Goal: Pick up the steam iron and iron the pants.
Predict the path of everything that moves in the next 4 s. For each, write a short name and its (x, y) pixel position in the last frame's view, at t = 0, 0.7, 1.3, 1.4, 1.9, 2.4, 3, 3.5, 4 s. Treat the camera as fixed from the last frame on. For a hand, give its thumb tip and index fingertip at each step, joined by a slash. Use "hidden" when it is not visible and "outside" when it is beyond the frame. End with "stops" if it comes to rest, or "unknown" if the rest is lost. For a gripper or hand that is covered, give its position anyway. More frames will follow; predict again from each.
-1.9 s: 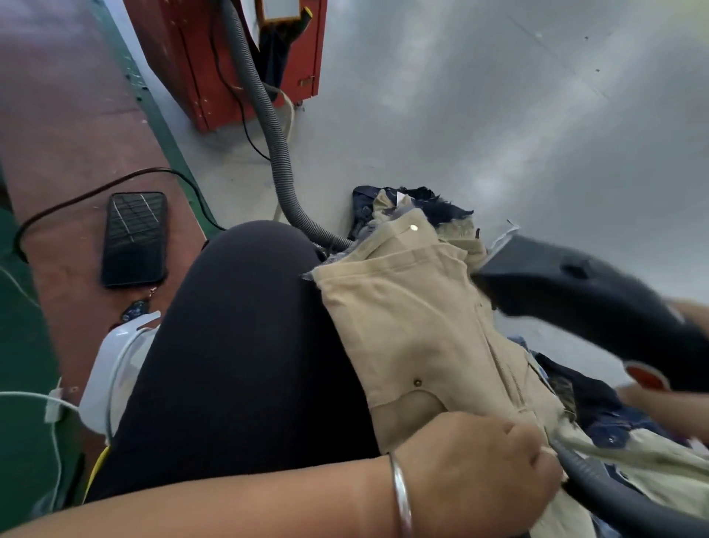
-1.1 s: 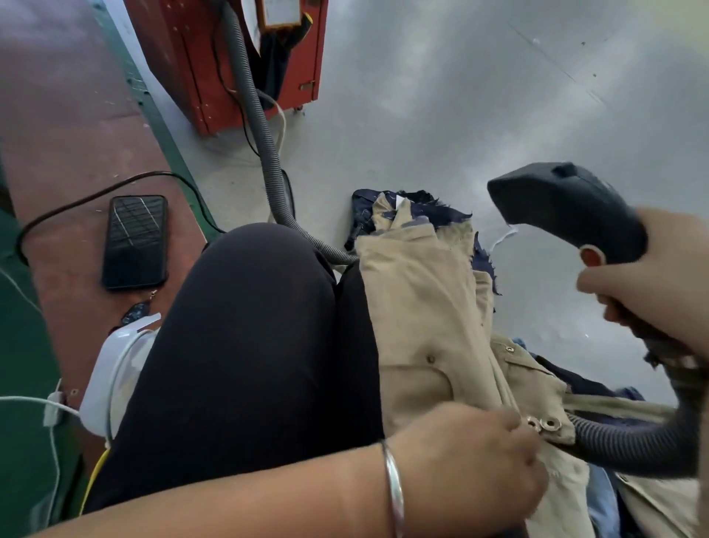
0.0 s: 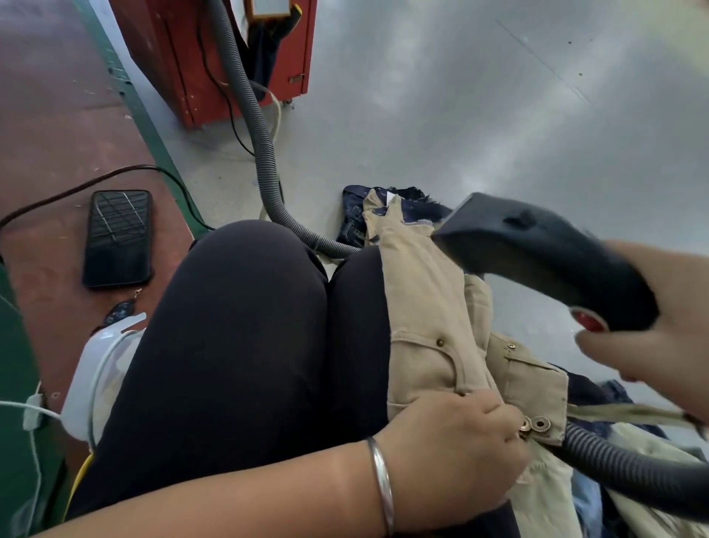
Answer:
black handheld steam iron with hose: (548, 255) (481, 185) (476, 294) (457, 251) hidden hidden (596, 222) (521, 307) (609, 240)
khaki short pants: (449, 338) (438, 333) (435, 341) (436, 337) hidden hidden (412, 378) (414, 378) (442, 395)
left hand: (491, 465)/(484, 475) (487, 464)/(481, 471) (487, 466)/(478, 471) (482, 458)/(472, 465) unknown
right hand: (576, 338)/(564, 283) (510, 237)/(507, 220) (506, 368)/(506, 340) (488, 311)/(492, 294) unknown

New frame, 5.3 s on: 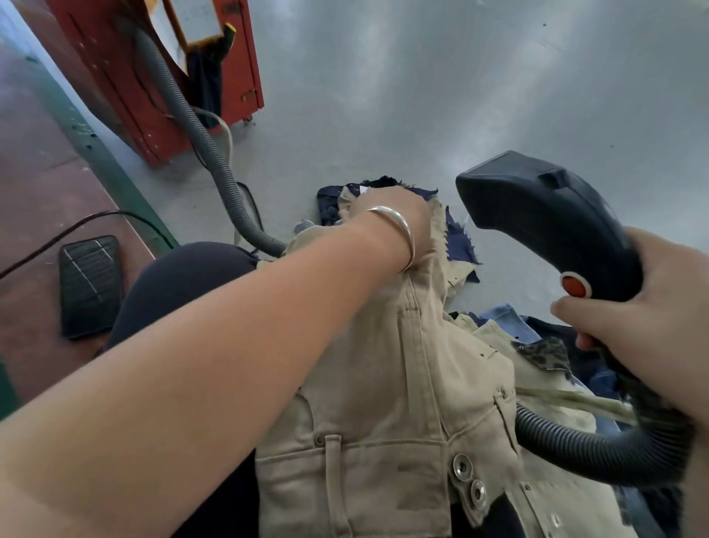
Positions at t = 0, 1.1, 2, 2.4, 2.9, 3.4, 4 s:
black handheld steam iron with hose: (557, 220) (550, 218) (457, 253) (491, 192) (444, 229) (526, 236) (536, 254)
khaki short pants: (388, 377) (379, 361) (377, 357) (383, 363) (379, 361) (391, 381) (344, 353)
left hand: (411, 230)/(404, 231) (354, 194)/(363, 170) (410, 380)/(418, 357) (401, 372)/(415, 334) (408, 371)/(419, 342) (328, 348)/(283, 323) (216, 344)/(233, 302)
right hand: (565, 304)/(558, 253) (557, 310)/(564, 257) (493, 314)/(487, 297) (524, 258)/(521, 236) (476, 280)/(468, 264) (535, 315)/(541, 289) (548, 347)/(541, 295)

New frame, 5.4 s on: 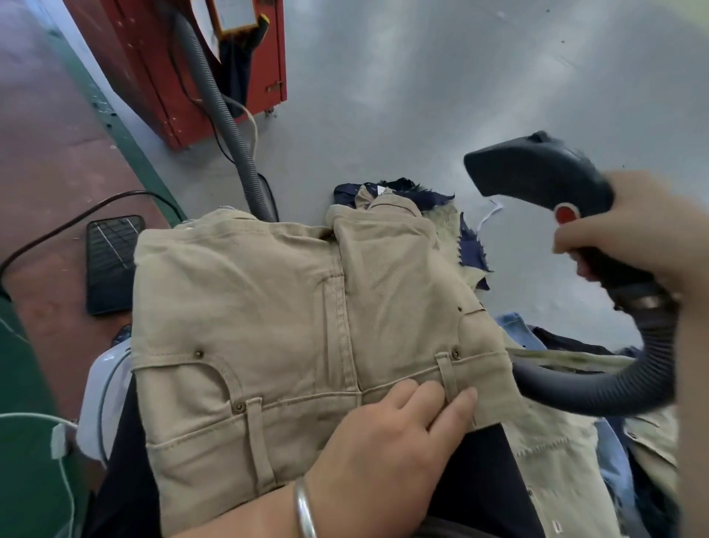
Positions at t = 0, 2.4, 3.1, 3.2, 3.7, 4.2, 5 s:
black handheld steam iron with hose: (545, 177) hidden hidden hidden hidden hidden (518, 301)
khaki short pants: (321, 349) (354, 336) hidden hidden hidden hidden (303, 311)

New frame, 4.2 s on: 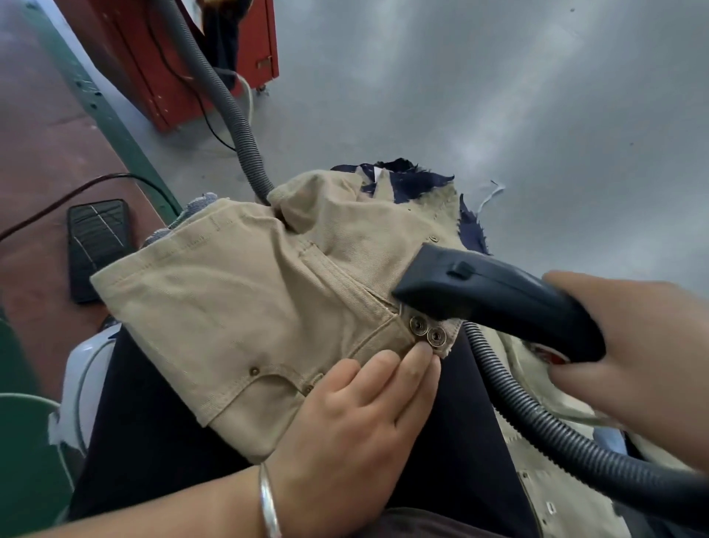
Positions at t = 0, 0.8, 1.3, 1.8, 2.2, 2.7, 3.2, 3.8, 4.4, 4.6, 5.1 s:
black handheld steam iron with hose: hidden (513, 286) (517, 165) (498, 200) (481, 231) (456, 277) (608, 179) (515, 316) (572, 338) (517, 295) (600, 257)
khaki short pants: hidden (284, 298) (309, 300) (300, 311) (294, 319) (288, 327) (292, 335) (290, 327) (286, 329) (286, 326) (306, 347)

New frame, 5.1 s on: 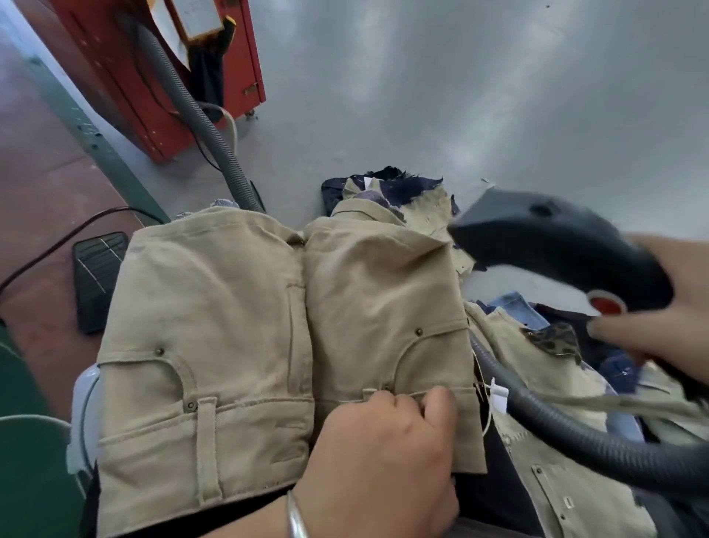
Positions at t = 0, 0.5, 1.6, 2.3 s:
black handheld steam iron with hose: (563, 244) (465, 203) (561, 332) (560, 199)
left hand: (433, 507)/(415, 452) outside/(405, 486) (433, 467)/(390, 434) (428, 451)/(384, 418)
right hand: (601, 336)/(585, 279) (485, 253)/(479, 233) (616, 413)/(590, 351) (570, 283)/(565, 236)

